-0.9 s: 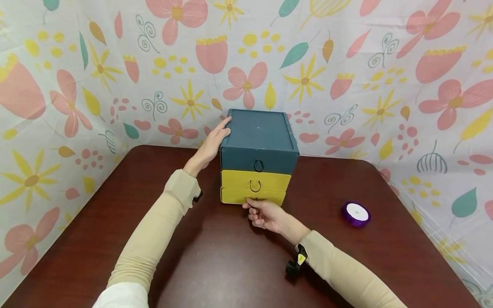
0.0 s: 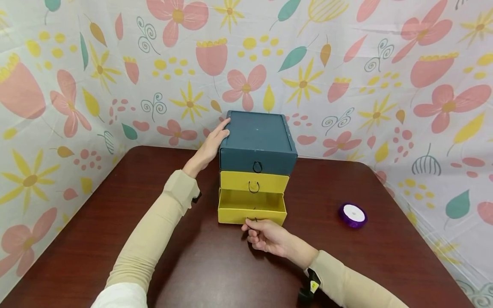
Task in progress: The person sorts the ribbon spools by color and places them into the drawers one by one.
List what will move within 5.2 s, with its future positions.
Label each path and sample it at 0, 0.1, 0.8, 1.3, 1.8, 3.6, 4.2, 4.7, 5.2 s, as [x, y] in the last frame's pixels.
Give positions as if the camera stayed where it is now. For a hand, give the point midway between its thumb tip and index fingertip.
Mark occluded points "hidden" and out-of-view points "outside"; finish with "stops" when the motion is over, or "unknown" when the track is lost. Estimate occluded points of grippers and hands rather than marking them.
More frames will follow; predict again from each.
yellow drawer with black loop handle: [252, 210] [252, 211] [252, 219] [253, 222] stops
purple ribbon spool: [353, 216] [353, 216] [353, 216] [353, 216] [353, 216] [329, 204] [307, 202] [281, 204] [262, 210]
right hand: [253, 225] [253, 227] [253, 242] [252, 252] [291, 218] [330, 203] [307, 197] [282, 201] [262, 209]

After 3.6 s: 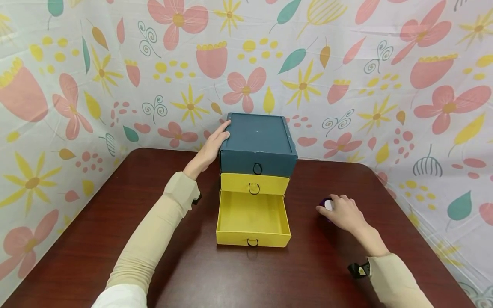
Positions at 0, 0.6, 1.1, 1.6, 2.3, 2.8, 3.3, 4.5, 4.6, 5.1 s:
yellow drawer with black loop handle: [253, 223] [253, 223] [253, 223] [253, 223] [253, 223] [253, 223] [252, 225] [251, 216] [251, 215] [252, 210]
purple ribbon spool: [330, 205] [306, 203] [280, 205] [262, 211] stops
right hand: [331, 204] [308, 198] [282, 202] [263, 210] [266, 211] [263, 257] [252, 245] [254, 230] [254, 229] [254, 221]

